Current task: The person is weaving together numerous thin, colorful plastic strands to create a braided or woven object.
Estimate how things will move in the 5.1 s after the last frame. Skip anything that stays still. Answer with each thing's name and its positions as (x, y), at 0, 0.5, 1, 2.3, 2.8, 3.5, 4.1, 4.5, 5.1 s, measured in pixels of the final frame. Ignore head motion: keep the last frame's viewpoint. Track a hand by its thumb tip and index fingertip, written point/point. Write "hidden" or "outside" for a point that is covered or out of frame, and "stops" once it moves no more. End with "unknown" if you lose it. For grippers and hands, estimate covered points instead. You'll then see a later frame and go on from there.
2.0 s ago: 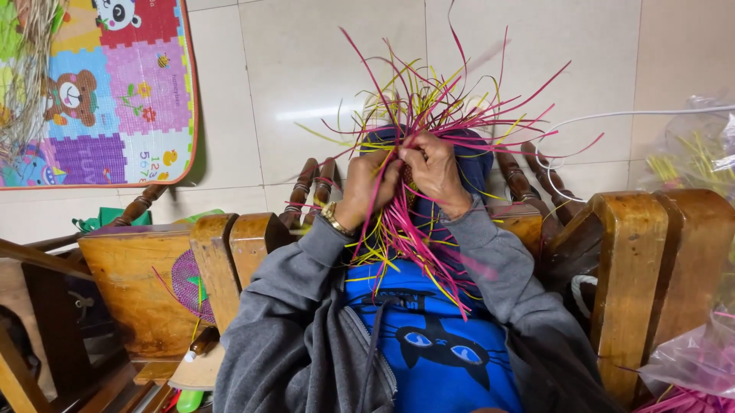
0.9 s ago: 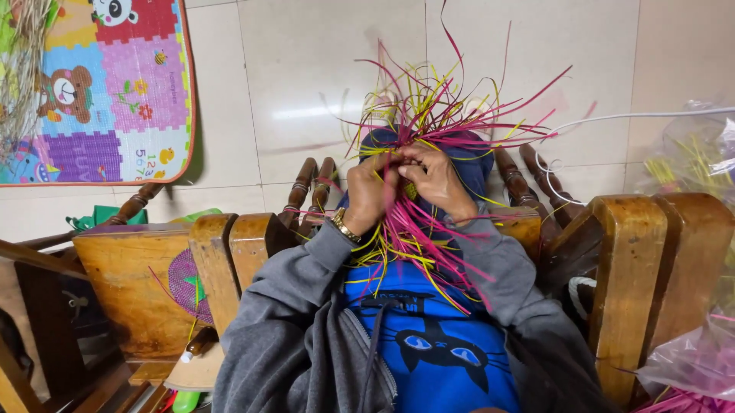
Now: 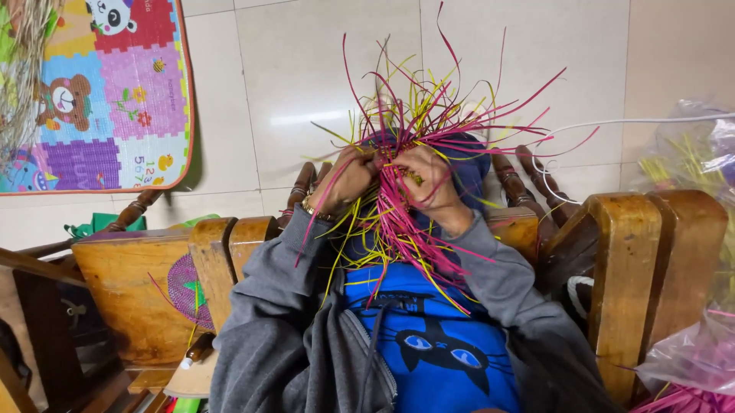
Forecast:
left hand: (384, 161)/(388, 167) (384, 165)/(387, 172) (384, 172)/(389, 165) (402, 164)/(395, 173) (393, 163)/(395, 172) (402, 161)/(400, 155) (391, 165)/(382, 168) (370, 167)/(381, 170) (378, 165)/(389, 170)
right hand: (397, 174)/(392, 162) (392, 171)/(389, 175) (393, 161)/(398, 155) (405, 155)/(405, 154) (392, 178)/(395, 182) (402, 162)/(396, 154) (350, 215)/(350, 211) (383, 161)/(379, 152) (384, 171)/(387, 178)

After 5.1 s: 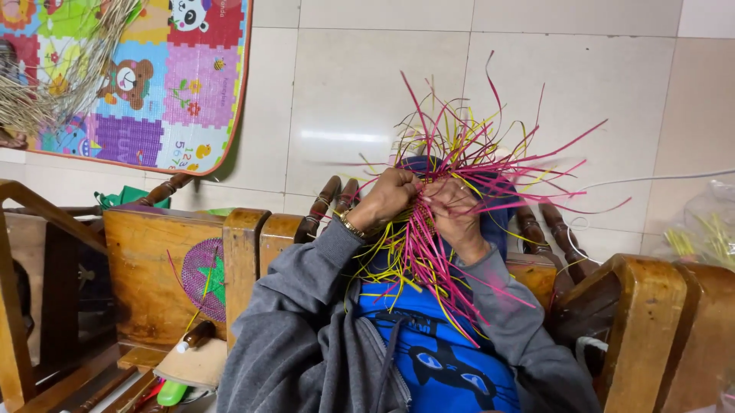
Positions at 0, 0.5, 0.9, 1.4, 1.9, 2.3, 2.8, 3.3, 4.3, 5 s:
pink and yellow woven strand piece: (425, 198) (429, 196) (431, 197) (433, 196) (433, 199) (439, 194) (435, 198) (419, 220) (411, 207) (407, 217)
left hand: (414, 188)/(424, 194) (423, 186)/(425, 186) (423, 187)/(429, 192) (427, 187)/(429, 193) (426, 187)/(432, 186) (420, 187)/(425, 192) (412, 195)/(416, 199) (402, 215)/(401, 209) (399, 206)/(404, 196) (395, 212)/(406, 209)
right hand: (422, 194)/(423, 200) (427, 181)/(433, 182) (433, 188)/(433, 187) (431, 191)/(430, 193) (438, 185)/(441, 183) (411, 226)/(409, 230) (407, 249)/(414, 243) (405, 265)/(407, 266) (385, 234)/(385, 235) (416, 226)/(405, 215)

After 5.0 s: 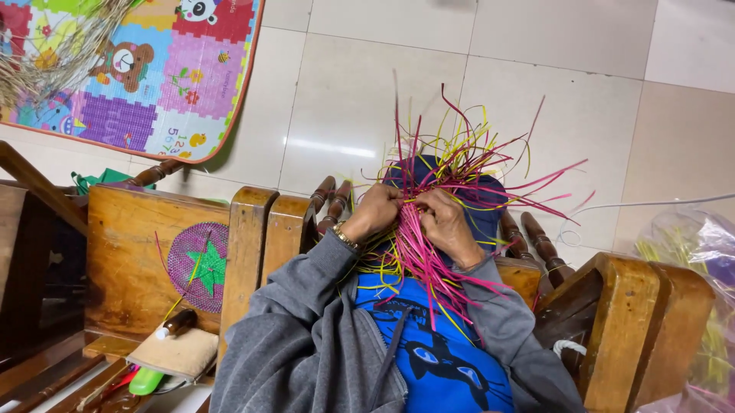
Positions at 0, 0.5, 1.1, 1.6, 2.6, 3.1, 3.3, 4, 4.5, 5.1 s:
pink and yellow woven strand piece: (412, 206) (413, 210) (418, 210) (417, 214) (422, 213) (422, 212) (423, 212) (428, 214) stops
left hand: (400, 202)/(410, 201) (401, 205)/(411, 201) (413, 206)/(411, 207) (406, 203)/(414, 203) (412, 203)/(418, 206) (417, 207)/(423, 199) (416, 209)/(421, 200) (421, 216)/(417, 218) (423, 209)/(420, 202) (420, 209)/(424, 201)
right hand: (422, 213)/(414, 202) (409, 204)/(407, 200) (420, 204)/(417, 204) (414, 207)/(415, 207) (426, 208)/(425, 204) (422, 205)/(420, 190) (421, 202)/(421, 187) (426, 196)/(425, 199) (435, 199)/(430, 200) (429, 197)/(422, 196)

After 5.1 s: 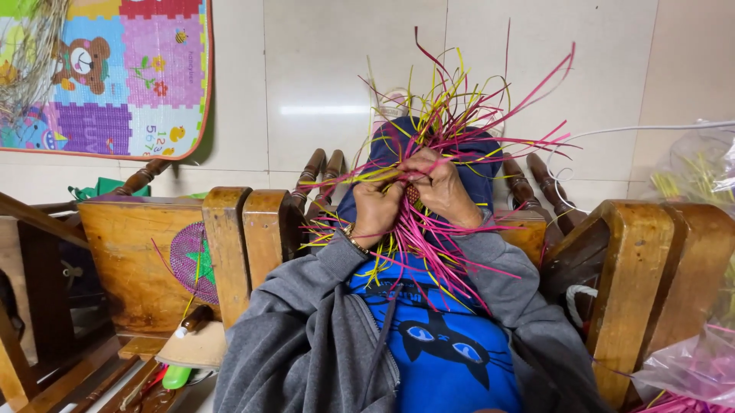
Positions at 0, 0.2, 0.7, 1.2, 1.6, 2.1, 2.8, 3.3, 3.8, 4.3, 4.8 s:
pink and yellow woven strand piece: (411, 189) (412, 192) (413, 179) (401, 177) (402, 184) (404, 188) (405, 180) (393, 180) (395, 184) (401, 185) (406, 185)
left hand: (403, 182)/(406, 172) (403, 185)/(408, 177) (390, 167)/(385, 174) (387, 173)/(390, 181) (398, 171)/(403, 175) (398, 173)/(397, 172) (392, 171)/(395, 178) (383, 175)/(392, 177) (387, 176)/(399, 175) (393, 175)/(396, 170) (395, 177)/(393, 180)
right hand: (407, 170)/(399, 170) (409, 172)/(401, 174) (363, 212)/(359, 217) (397, 188)/(390, 183) (399, 161)/(401, 155) (399, 171)/(398, 167) (391, 146)/(387, 144) (398, 179)/(393, 171) (391, 180)/(386, 177) (402, 172)/(397, 173) (410, 168)/(405, 170)

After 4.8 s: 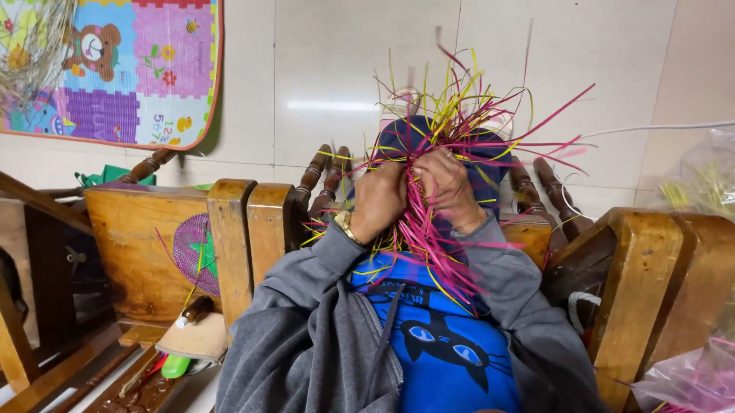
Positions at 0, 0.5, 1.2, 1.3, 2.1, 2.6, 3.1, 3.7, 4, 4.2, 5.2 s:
left hand: (403, 175)/(400, 178) (399, 170)/(411, 167) (407, 178)/(408, 165) (409, 179)/(411, 169) (414, 168)/(414, 162) (409, 172)/(407, 165) (408, 177)/(414, 170) (406, 171)/(408, 164) (407, 170)/(411, 165) (407, 159)/(411, 162) (390, 171)/(399, 171)
right hand: (418, 166)/(413, 168) (408, 175)/(410, 171) (420, 160)/(420, 123) (421, 158)/(420, 126) (422, 166)/(412, 158) (412, 174)/(410, 175) (421, 222)/(417, 234) (416, 170)/(411, 162) (413, 172)/(413, 170) (393, 189)/(393, 192) (400, 173)/(397, 173)

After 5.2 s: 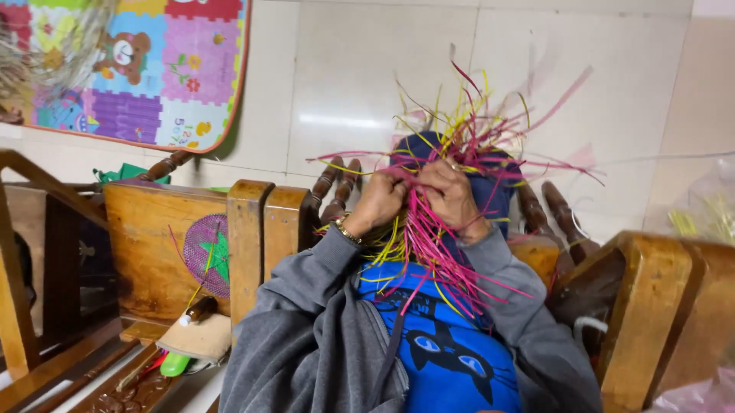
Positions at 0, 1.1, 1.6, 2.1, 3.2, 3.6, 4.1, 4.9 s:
pink and yellow woven strand piece: (415, 190) (425, 195) (424, 191) (422, 192) (424, 191) (421, 193) (436, 189) (418, 191)
left hand: (405, 181)/(414, 182) (419, 182)/(422, 179) (414, 181)/(421, 177) (415, 176)/(420, 183) (422, 181)/(426, 178) (421, 177)/(424, 176) (425, 181)/(424, 179) (402, 176)/(408, 184)
right hand: (416, 183)/(413, 183) (428, 178)/(425, 176) (426, 176)/(426, 171) (432, 189)/(426, 196) (432, 180)/(427, 170) (419, 195)/(424, 181) (378, 275)/(375, 235) (422, 184)/(418, 171)

